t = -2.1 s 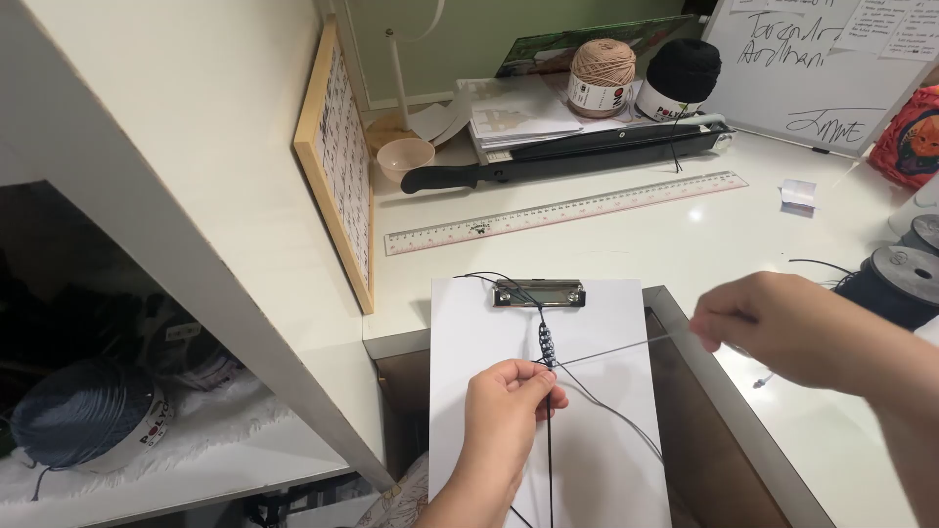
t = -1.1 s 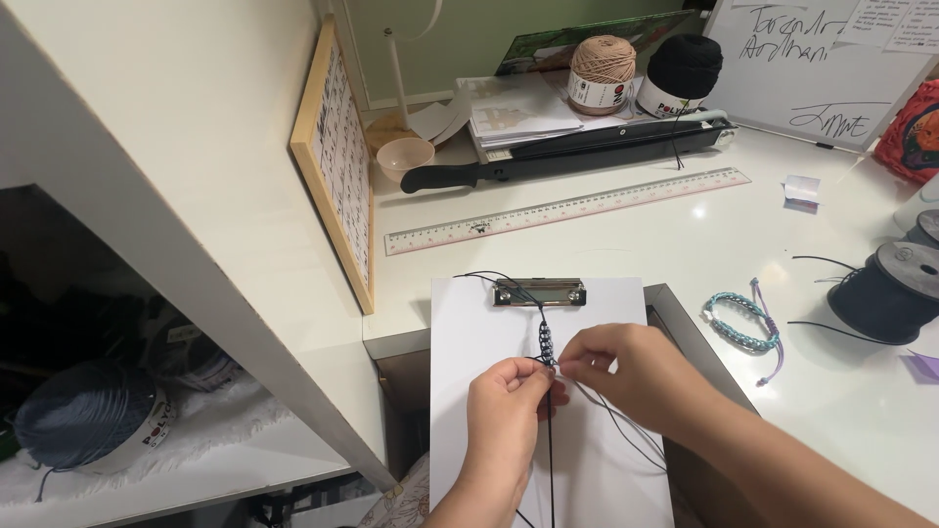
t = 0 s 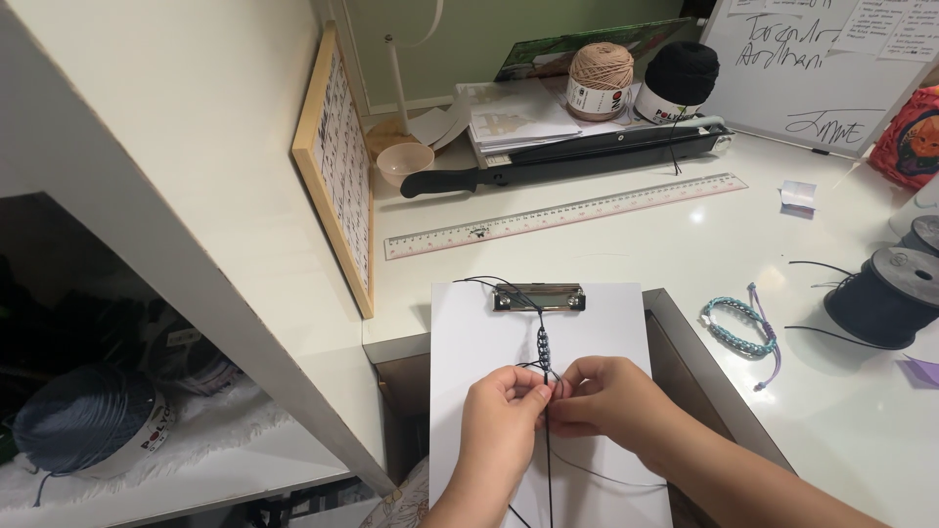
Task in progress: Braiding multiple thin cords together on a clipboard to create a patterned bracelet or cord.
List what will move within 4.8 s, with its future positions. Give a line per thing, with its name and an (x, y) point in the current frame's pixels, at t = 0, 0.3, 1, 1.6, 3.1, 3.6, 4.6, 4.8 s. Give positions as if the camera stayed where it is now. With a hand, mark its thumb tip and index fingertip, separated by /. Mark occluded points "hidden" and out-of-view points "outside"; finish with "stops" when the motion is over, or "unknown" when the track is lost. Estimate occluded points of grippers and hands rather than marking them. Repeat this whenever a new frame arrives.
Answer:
left hand: (545, 387)/(553, 391) (538, 399)/(548, 397) (514, 411)/(527, 405) (528, 386)/(536, 360) (554, 410)/(559, 413) (564, 396)/(570, 408) (553, 402)/(561, 420) (555, 403)/(565, 417)
right hand: (546, 408)/(565, 405) (548, 399)/(559, 400) (546, 408)/(554, 401) (549, 381)/(545, 386) (592, 393)/(578, 378) (614, 375)/(613, 390) (805, 372)/(732, 372) outside/(854, 223)

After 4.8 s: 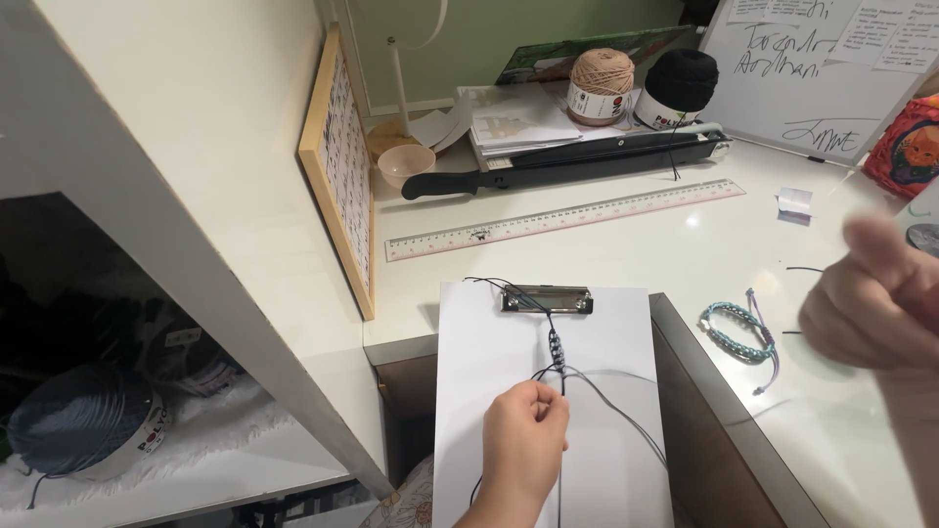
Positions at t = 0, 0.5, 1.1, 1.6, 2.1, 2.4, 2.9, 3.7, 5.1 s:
left hand: (554, 405)/(564, 419) (563, 381)/(571, 394) (554, 388)/(563, 397) (554, 379)/(563, 390) (557, 382)/(564, 383) (552, 384)/(561, 385) (552, 386)/(564, 393) (544, 360)/(537, 379) (549, 414)/(554, 424)
right hand: (936, 305)/(853, 229) (584, 372)/(579, 378) (585, 381)/(582, 391) (573, 387)/(571, 400) (569, 378)/(566, 385) (566, 378)/(566, 387) (561, 373)/(568, 387) (560, 370)/(566, 384) (549, 378)/(568, 389)

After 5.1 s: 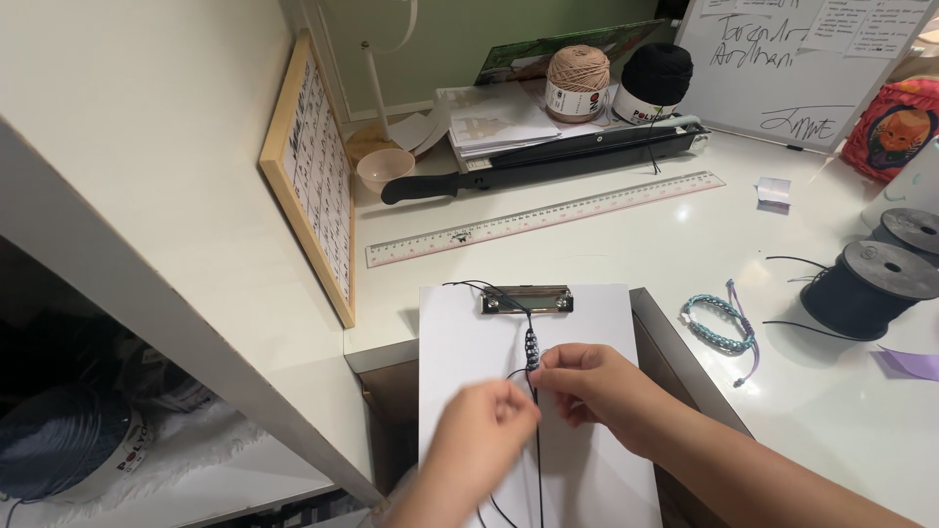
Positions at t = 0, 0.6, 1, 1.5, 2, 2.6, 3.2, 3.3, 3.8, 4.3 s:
left hand: (531, 414)/(535, 424) (550, 485)/(546, 494) (539, 437)/(534, 450) (529, 379)/(537, 388) (528, 384)/(533, 395) (523, 391)/(526, 401) (522, 391)/(522, 386) (520, 390)/(524, 381) (527, 388)/(521, 395) (514, 389)/(514, 392)
right hand: (530, 378)/(549, 388) (534, 398)/(539, 392) (536, 402)/(534, 391) (538, 405)/(539, 383) (550, 396)/(549, 405) (535, 388)/(533, 395) (531, 378)/(537, 395) (531, 376)/(538, 394) (531, 381)/(541, 393) (521, 398)/(529, 400)

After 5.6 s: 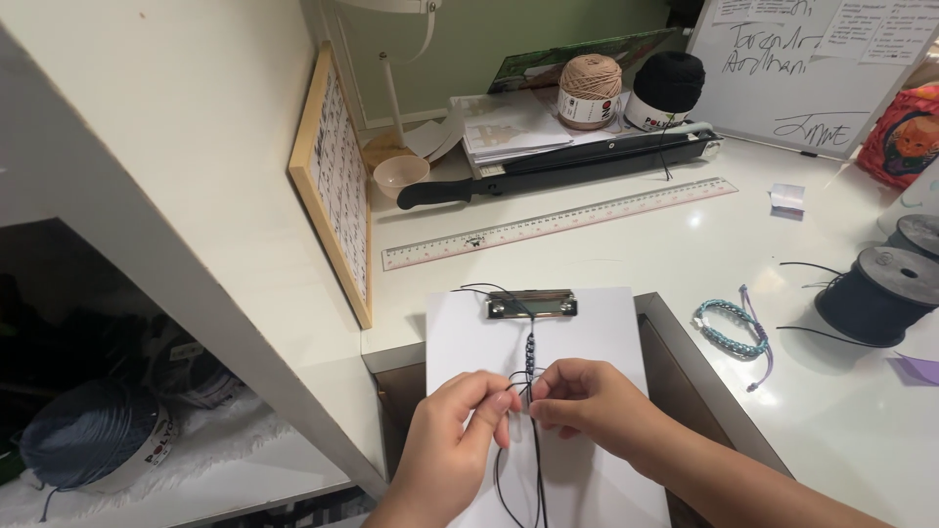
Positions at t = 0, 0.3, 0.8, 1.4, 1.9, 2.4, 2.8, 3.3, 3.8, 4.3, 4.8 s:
left hand: (503, 394)/(517, 415) (514, 417)/(520, 448) (421, 418)/(360, 342) (509, 384)/(511, 392) (504, 379)/(506, 389) (503, 381)/(507, 390) (507, 393)/(510, 400) (508, 397)/(512, 404) (522, 441)/(524, 452) (530, 454)/(536, 456) (526, 389)/(532, 398)
right hand: (532, 409)/(538, 407) (531, 410)/(539, 408) (533, 409)/(535, 409) (527, 395)/(532, 403) (526, 392)/(532, 403) (527, 390)/(535, 404) (527, 385)/(532, 401) (528, 387)/(535, 402) (532, 418)/(537, 419) (535, 418)/(539, 421) (541, 423)/(542, 421)

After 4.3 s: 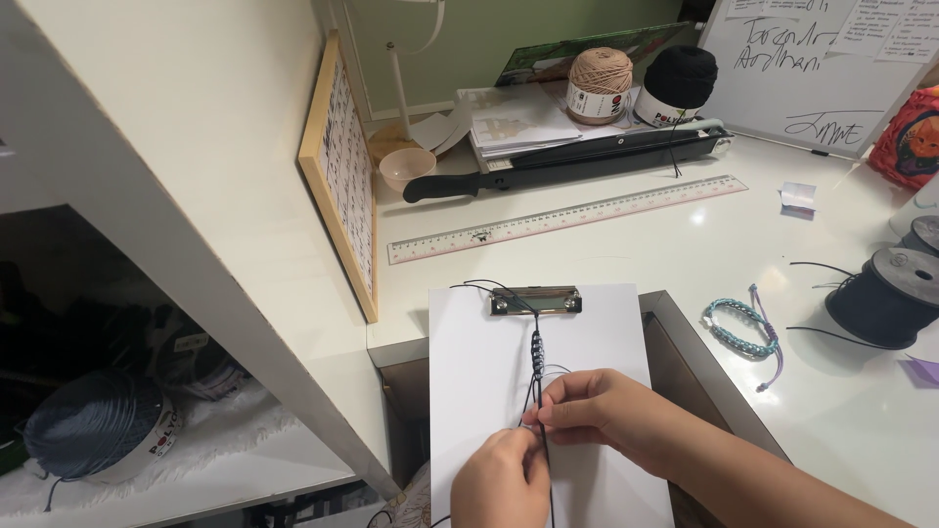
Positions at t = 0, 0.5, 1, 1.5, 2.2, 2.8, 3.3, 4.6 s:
left hand: (535, 451)/(540, 453) (533, 386)/(539, 395) (541, 391)/(539, 398) (539, 391)/(537, 396) (531, 399)/(545, 400) (538, 390)/(540, 391) (530, 402)/(529, 401) (374, 486)/(373, 456)
right hand: (542, 416)/(546, 419) (547, 421)/(549, 419) (557, 409)/(558, 401) (562, 386)/(568, 403) (548, 381)/(547, 402) (541, 377)/(545, 395) (544, 387)/(547, 404) (538, 404)/(544, 416)

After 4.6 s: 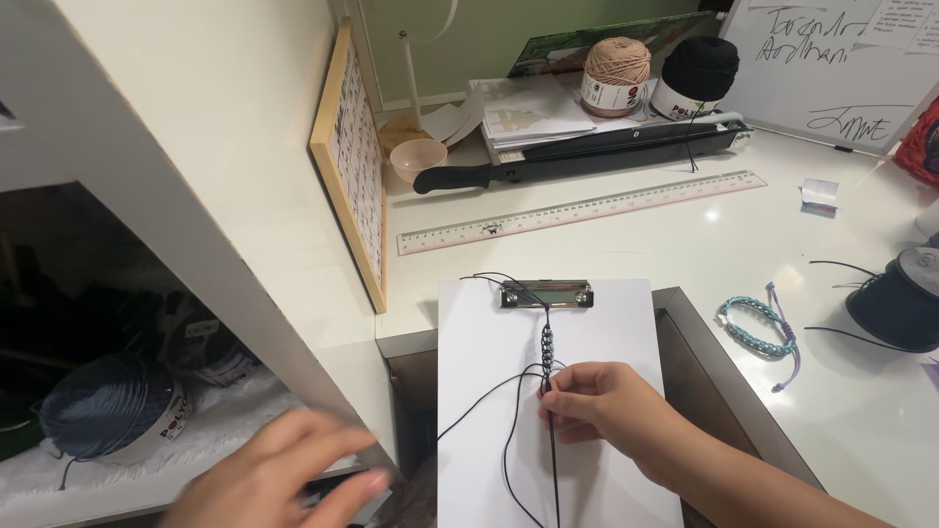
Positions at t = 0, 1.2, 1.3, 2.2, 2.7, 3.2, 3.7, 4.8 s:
left hand: (379, 476)/(377, 446) (501, 357)/(503, 367) (501, 353)/(503, 363) (517, 421)/(517, 429) (512, 395)/(510, 406) (542, 338)/(550, 350) (544, 344)/(544, 342) (555, 378)/(548, 353)
right hand: (545, 399)/(550, 411) (545, 385)/(554, 401) (546, 384)/(556, 400) (541, 375)/(546, 396) (545, 376)/(554, 395) (544, 380)/(556, 398) (595, 360)/(585, 377) (576, 368)/(570, 375)

